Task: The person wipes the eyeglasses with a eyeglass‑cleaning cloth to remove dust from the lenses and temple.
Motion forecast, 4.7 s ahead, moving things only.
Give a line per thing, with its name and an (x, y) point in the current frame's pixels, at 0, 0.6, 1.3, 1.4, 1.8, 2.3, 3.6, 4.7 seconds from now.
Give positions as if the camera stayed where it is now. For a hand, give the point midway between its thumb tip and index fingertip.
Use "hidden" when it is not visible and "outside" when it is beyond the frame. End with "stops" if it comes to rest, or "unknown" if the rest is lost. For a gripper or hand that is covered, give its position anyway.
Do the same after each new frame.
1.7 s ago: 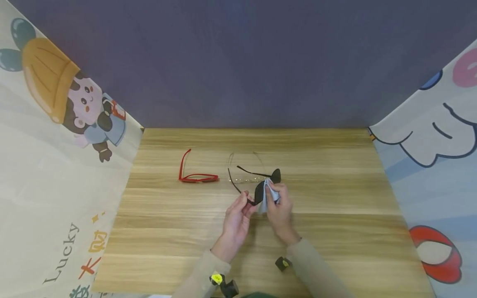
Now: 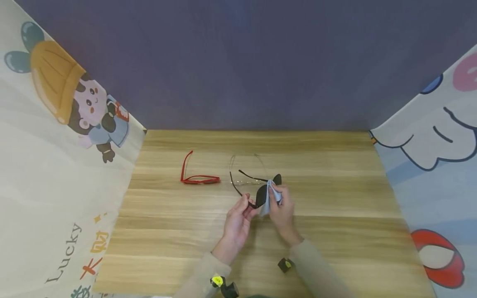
light blue cleaning cloth: (271, 196) (265, 200) (260, 206) (260, 206) (269, 197) (260, 206) (275, 197) (275, 197)
right hand: (271, 190) (265, 193) (259, 199) (259, 198) (269, 191) (259, 198) (277, 193) (276, 193)

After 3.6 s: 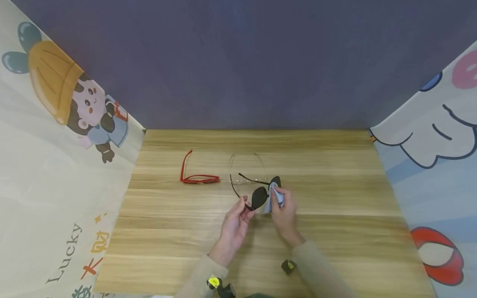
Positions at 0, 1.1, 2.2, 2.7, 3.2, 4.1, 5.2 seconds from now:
light blue cleaning cloth: (274, 196) (275, 196) (284, 193) (278, 196) (283, 194) stops
right hand: (276, 192) (275, 192) (286, 186) (279, 192) (286, 188) (289, 186) (286, 189)

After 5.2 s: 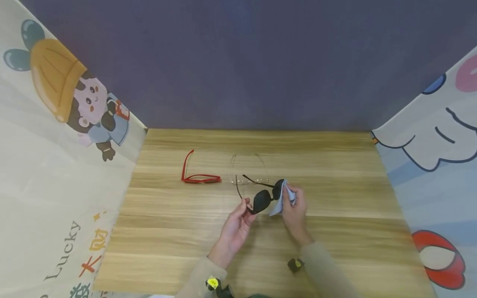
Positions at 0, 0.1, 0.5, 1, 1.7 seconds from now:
black sunglasses: (268, 195) (267, 195) (267, 191) (265, 199) (262, 206)
light blue cleaning cloth: (284, 196) (280, 198) (282, 193) (286, 185) (259, 201)
left hand: (249, 201) (249, 201) (250, 197) (259, 199) (263, 209)
right hand: (287, 191) (283, 194) (284, 188) (288, 179) (257, 202)

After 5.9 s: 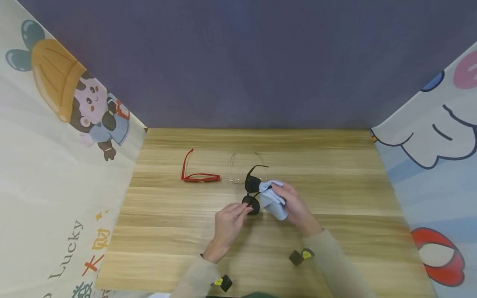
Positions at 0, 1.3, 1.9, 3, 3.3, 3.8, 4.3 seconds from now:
black sunglasses: (253, 192) (255, 191) (258, 192) (262, 206) (264, 209) stops
light blue cleaning cloth: (273, 199) (262, 204) (264, 203) (266, 194) (269, 186) (263, 188) (270, 183)
left hand: (254, 209) (258, 205) (259, 208) (263, 218) stops
right hand: (269, 188) (257, 196) (260, 193) (264, 186) (270, 176) (265, 189) (271, 179)

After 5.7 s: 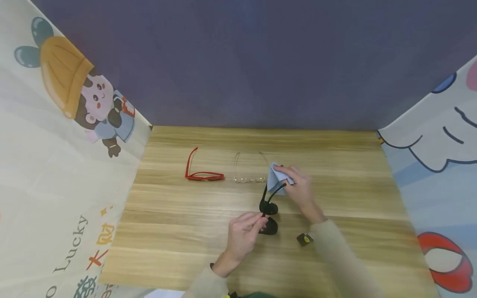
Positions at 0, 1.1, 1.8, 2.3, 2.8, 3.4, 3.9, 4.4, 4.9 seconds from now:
light blue cleaning cloth: (277, 178) (277, 204) (274, 200) (277, 188) (275, 197) (275, 193) (277, 191) (275, 190) (275, 203)
left hand: (270, 221) (255, 216) (256, 214) (260, 217) (259, 211) (260, 210) (260, 213) (262, 211) (261, 209)
right hand: (281, 175) (275, 189) (272, 193) (276, 181) (273, 189) (274, 188) (276, 183) (274, 182) (273, 195)

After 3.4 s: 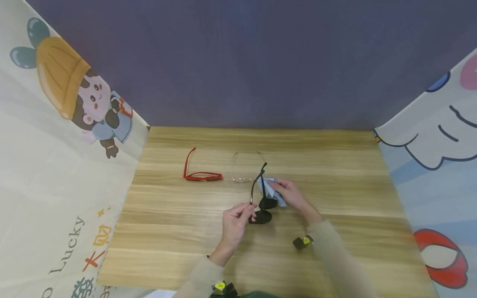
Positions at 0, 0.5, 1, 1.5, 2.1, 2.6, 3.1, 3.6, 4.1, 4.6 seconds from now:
black sunglasses: (263, 206) (265, 209) (265, 209) (263, 208) (276, 190) (286, 162) stops
light blue cleaning cloth: (274, 192) (275, 190) (273, 190) (273, 202) (293, 205) (305, 206) (312, 207) (312, 207) (328, 198) (320, 197)
left hand: (258, 209) (258, 213) (260, 211) (259, 209) (277, 190) (300, 180) (297, 183) (294, 184) (298, 184) (278, 198)
right hand: (272, 187) (274, 182) (272, 182) (271, 194) (300, 196) (315, 197) (324, 200) (324, 199) (337, 190) (317, 200)

